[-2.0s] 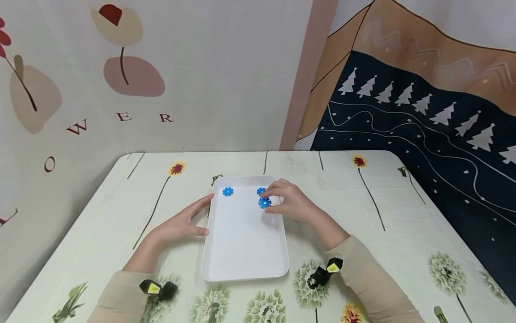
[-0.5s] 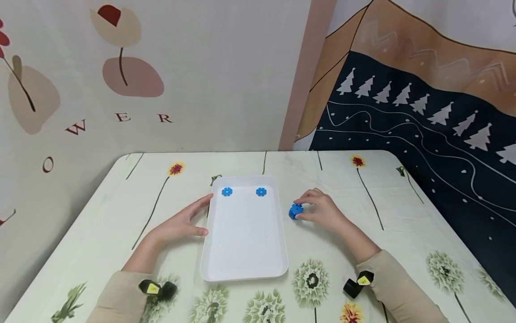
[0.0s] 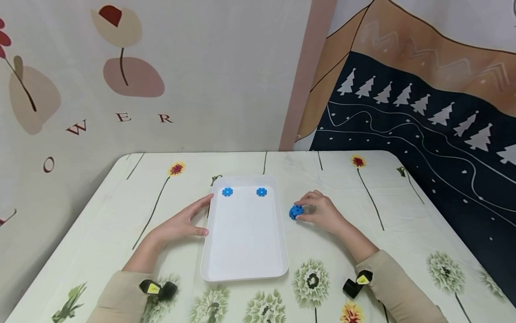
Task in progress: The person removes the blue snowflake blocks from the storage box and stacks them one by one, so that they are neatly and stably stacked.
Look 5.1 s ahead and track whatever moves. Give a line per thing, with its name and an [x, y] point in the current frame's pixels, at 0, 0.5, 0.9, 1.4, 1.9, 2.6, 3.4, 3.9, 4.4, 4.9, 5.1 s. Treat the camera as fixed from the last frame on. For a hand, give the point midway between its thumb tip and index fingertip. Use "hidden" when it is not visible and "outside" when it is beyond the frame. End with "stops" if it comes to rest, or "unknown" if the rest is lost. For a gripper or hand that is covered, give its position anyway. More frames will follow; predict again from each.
right hand: [289, 213] [288, 214] [288, 214] [287, 214] [288, 210] [265, 189] [254, 190] [254, 193] [254, 193] [255, 188] [256, 185]

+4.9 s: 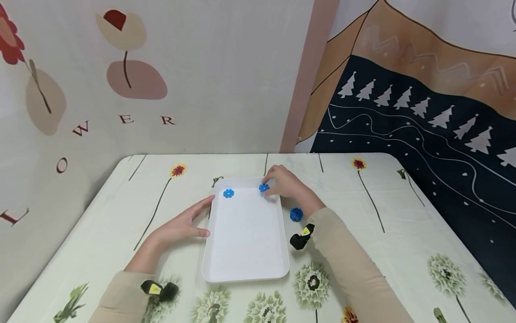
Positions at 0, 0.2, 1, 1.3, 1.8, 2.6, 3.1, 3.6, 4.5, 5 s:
blue snowflake block: [264, 188] [265, 185] [276, 183] [283, 186] [294, 199] [299, 210] stops
right hand: [256, 190] [257, 187] [268, 183] [274, 187] [286, 200] [291, 212] [290, 214] [289, 214] [287, 200] [262, 185]

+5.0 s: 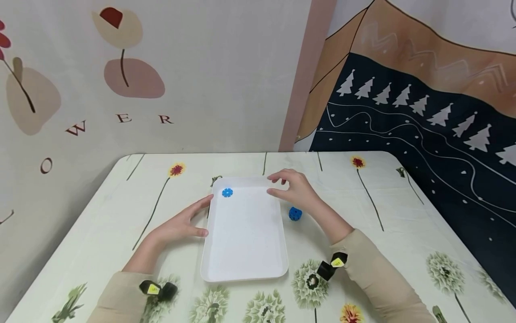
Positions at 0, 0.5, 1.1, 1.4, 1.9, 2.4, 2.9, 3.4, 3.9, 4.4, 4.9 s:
blue snowflake block: [227, 192] [227, 192] [227, 192] [227, 192] [227, 192] [227, 194] [228, 198] [228, 197] [229, 193] [232, 186] [240, 183]
right hand: [260, 185] [234, 187] [222, 189] [220, 192] [219, 192] [217, 196] [219, 201] [218, 200] [218, 196] [221, 187] [228, 183]

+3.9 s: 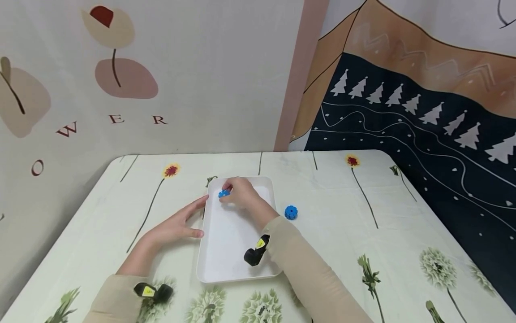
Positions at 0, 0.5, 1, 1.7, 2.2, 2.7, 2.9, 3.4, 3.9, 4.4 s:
blue snowflake block: [224, 193] [227, 186] [235, 183] [261, 191] [280, 197] [291, 202] [293, 205] [292, 209] stops
right hand: [214, 196] [216, 187] [224, 183] [251, 192] [270, 199] [281, 203] [283, 205] [284, 210] stops

